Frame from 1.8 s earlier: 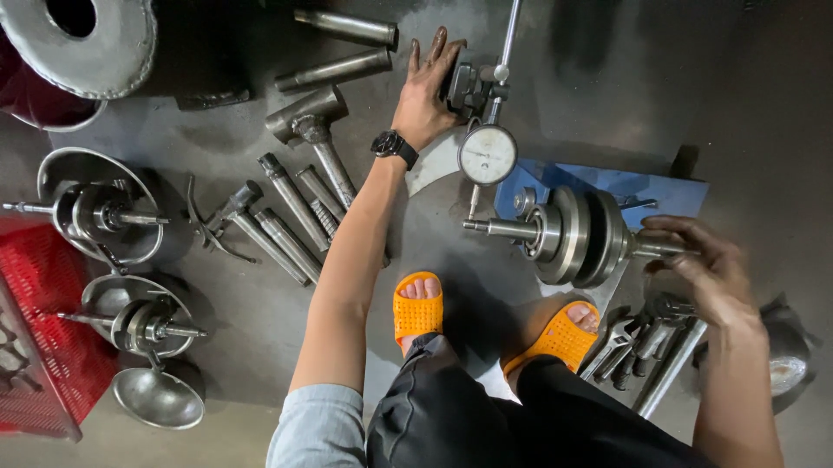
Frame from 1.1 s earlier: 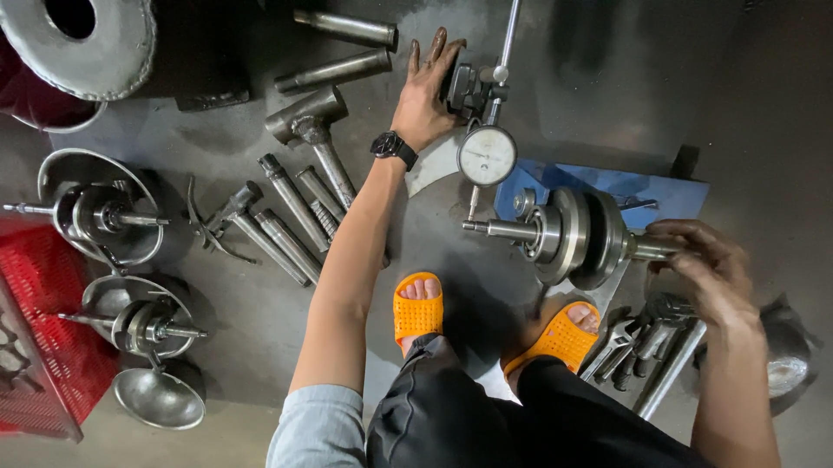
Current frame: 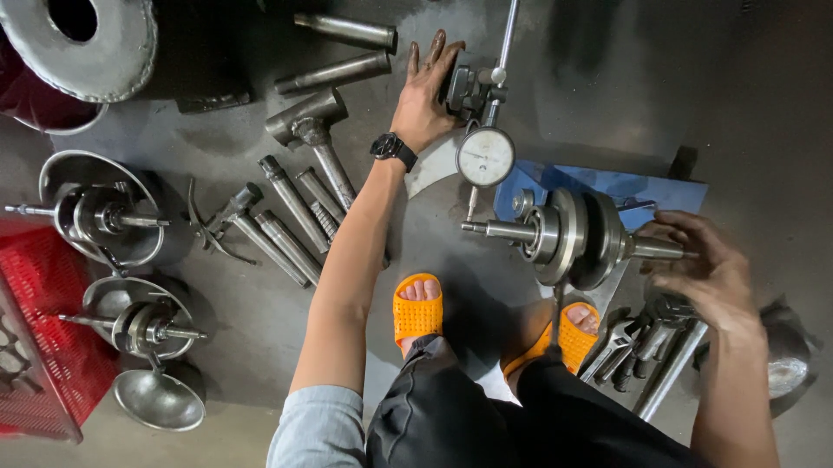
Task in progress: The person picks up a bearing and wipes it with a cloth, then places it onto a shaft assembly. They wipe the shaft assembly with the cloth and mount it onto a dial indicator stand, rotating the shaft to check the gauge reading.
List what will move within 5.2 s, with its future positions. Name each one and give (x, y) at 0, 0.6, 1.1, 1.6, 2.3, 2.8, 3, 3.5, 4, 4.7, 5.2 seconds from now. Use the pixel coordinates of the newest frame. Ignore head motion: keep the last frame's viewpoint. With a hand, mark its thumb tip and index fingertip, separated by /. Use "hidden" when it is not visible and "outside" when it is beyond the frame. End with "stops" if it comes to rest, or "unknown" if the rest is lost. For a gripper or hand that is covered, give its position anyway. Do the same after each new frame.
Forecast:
steel crankshaft assembly with connecting rod: (577, 239) (578, 239) (581, 240) (568, 231) (563, 229) (565, 236) (580, 246) (582, 275) outside (683, 387) (599, 270)
left hand: (458, 109)/(458, 43) (462, 107)/(459, 43) (461, 96)/(461, 40) (465, 193)/(455, 170) (494, 253)/(487, 224) (521, 244)/(520, 231) (524, 245)/(525, 234) (478, 252)/(467, 223) (628, 305)/(707, 352) (569, 364)/(607, 333) (500, 262)/(506, 265)
right hand: (653, 274)/(662, 225) (669, 261)/(667, 243) (612, 165)/(580, 152) (534, 178)/(544, 185) (575, 325)/(571, 312) (516, 270)/(510, 273) (527, 345)/(534, 320) (599, 301)/(616, 314) outside (686, 404)/(691, 357) (681, 311)/(677, 243)

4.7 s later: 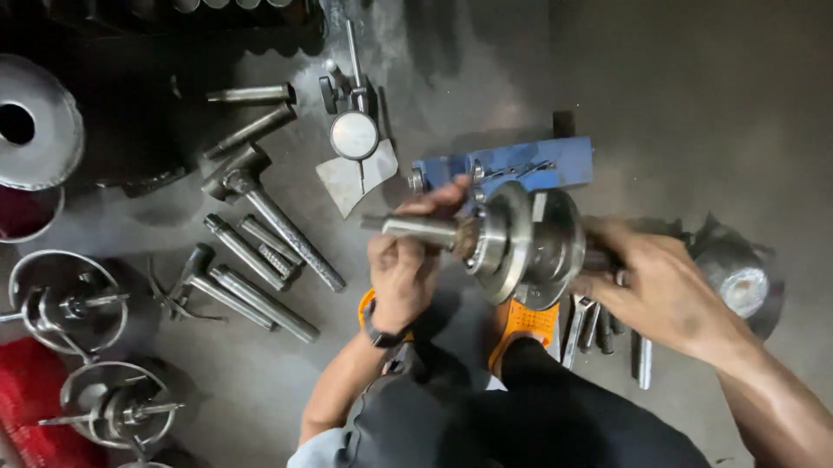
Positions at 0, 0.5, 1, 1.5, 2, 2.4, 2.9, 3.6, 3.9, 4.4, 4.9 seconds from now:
steel crankshaft assembly with connecting rod: (527, 247) (460, 193) (457, 188) (457, 187) (457, 194) (459, 194) (471, 203) (480, 212) stops
dial indicator on magnetic stand: (353, 113) (353, 113) (353, 113) (353, 113) (353, 113) (353, 113) (359, 127) (384, 124) stops
left hand: (410, 242)/(433, 210) (396, 221)/(404, 224) (397, 208)/(407, 221) (393, 207)/(403, 209) (370, 216)/(373, 215) (349, 177)/(340, 161) (354, 133)/(329, 87) (380, 118)/(350, 73) (380, 124)/(353, 77) (381, 126)/(354, 80) (379, 131)/(352, 78)
right hand: (571, 282)/(567, 245) (520, 197)/(520, 158) (511, 185)/(511, 159) (504, 179)/(507, 160) (512, 177)/(516, 198) (513, 195)/(516, 176) (532, 198)/(526, 188) (538, 202)/(531, 193) (547, 190)/(548, 189) (537, 211)/(527, 185) (538, 207)/(532, 192)

